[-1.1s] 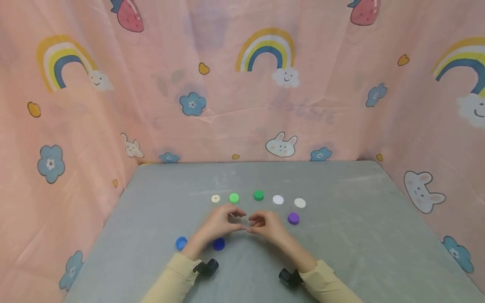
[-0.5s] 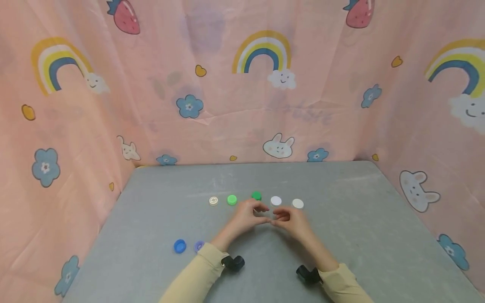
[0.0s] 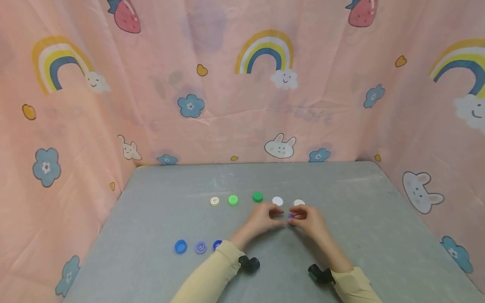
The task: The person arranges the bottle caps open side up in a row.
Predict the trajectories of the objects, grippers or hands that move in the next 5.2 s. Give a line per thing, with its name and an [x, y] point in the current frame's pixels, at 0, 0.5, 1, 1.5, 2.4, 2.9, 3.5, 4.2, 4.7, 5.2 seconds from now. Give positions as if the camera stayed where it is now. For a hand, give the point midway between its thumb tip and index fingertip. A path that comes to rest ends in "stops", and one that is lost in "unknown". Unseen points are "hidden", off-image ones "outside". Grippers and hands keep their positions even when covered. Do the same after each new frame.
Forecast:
purple bottle cap: [292, 218] [293, 219] [293, 219] [293, 219] [287, 217] [278, 219] [264, 224] [248, 230] [243, 234] [241, 234]
left hand: [291, 217] [297, 219] [296, 219] [297, 219] [292, 217] [283, 219] [270, 223] [254, 229] [249, 234] [247, 233]
right hand: [295, 214] [300, 219] [299, 220] [299, 221] [293, 219] [283, 220] [270, 225] [255, 230] [250, 235] [248, 233]

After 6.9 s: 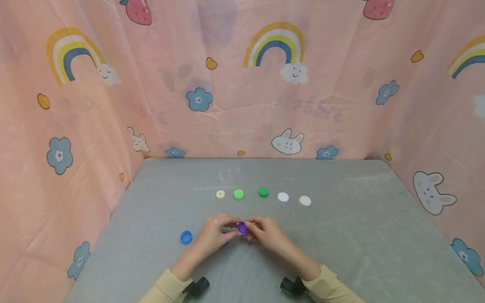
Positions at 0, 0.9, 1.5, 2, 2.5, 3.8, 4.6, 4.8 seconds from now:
purple bottle cap: [243, 228] [240, 229] [241, 237] [240, 238] stops
left hand: [248, 226] [245, 229] [247, 235] [247, 237] [246, 238] [226, 198] stops
right hand: [250, 224] [248, 230] [249, 237] [250, 239] [249, 240] [231, 196] stops

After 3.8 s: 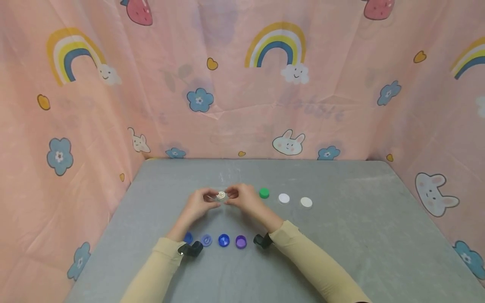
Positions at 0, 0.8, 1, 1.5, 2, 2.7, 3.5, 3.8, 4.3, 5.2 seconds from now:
cream printed bottle cap: [221, 195] [221, 195] [221, 195] [220, 195] [220, 195] [228, 198] [245, 206] [251, 211] [259, 219] [265, 228]
left hand: [227, 198] [227, 195] [228, 196] [228, 197] [229, 195] [235, 199] [253, 207] [259, 211] [267, 221] [270, 226]
right hand: [232, 196] [230, 194] [230, 195] [230, 196] [231, 195] [236, 199] [252, 206] [258, 211] [266, 220] [270, 228]

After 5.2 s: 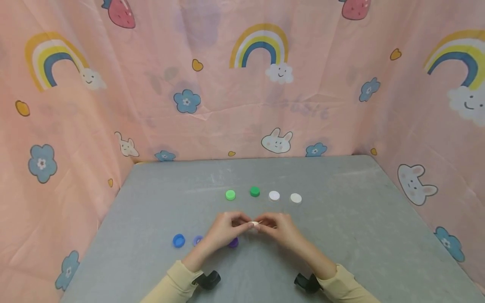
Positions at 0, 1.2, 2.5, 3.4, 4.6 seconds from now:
cream printed bottle cap: [255, 225] [252, 226] [252, 234] [250, 240] [251, 241]
left hand: [260, 223] [260, 225] [258, 235] [257, 240] [235, 203]
right hand: [260, 224] [262, 224] [260, 236] [260, 241] [247, 203]

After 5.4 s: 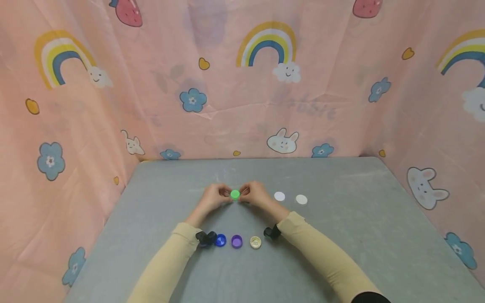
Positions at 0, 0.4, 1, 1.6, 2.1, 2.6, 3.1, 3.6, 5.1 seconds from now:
light green bottle cap: [235, 194] [235, 195] [235, 195] [239, 195] [245, 201] [256, 210] [265, 219] [270, 225] [274, 225]
left hand: [240, 195] [240, 197] [241, 196] [246, 196] [252, 202] [263, 211] [272, 220] [276, 226] [280, 225]
right hand: [246, 196] [245, 196] [244, 196] [248, 197] [254, 203] [265, 212] [274, 220] [277, 226] [283, 225]

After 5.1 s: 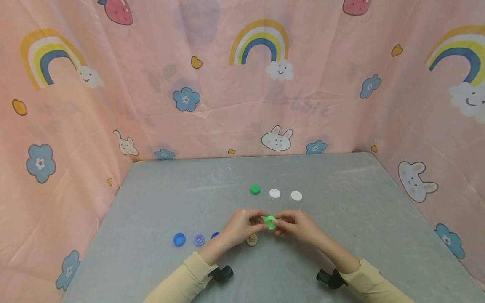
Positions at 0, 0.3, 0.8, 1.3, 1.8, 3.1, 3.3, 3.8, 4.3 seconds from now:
light green bottle cap: [270, 222] [270, 223] [269, 222] [270, 222] [270, 230] [269, 239] stops
left hand: [276, 221] [277, 222] [275, 221] [275, 223] [276, 230] [273, 236] [269, 225] [262, 200] [260, 191]
right hand: [279, 222] [279, 221] [278, 221] [277, 223] [278, 232] [279, 237] [280, 227] [273, 193] [266, 180]

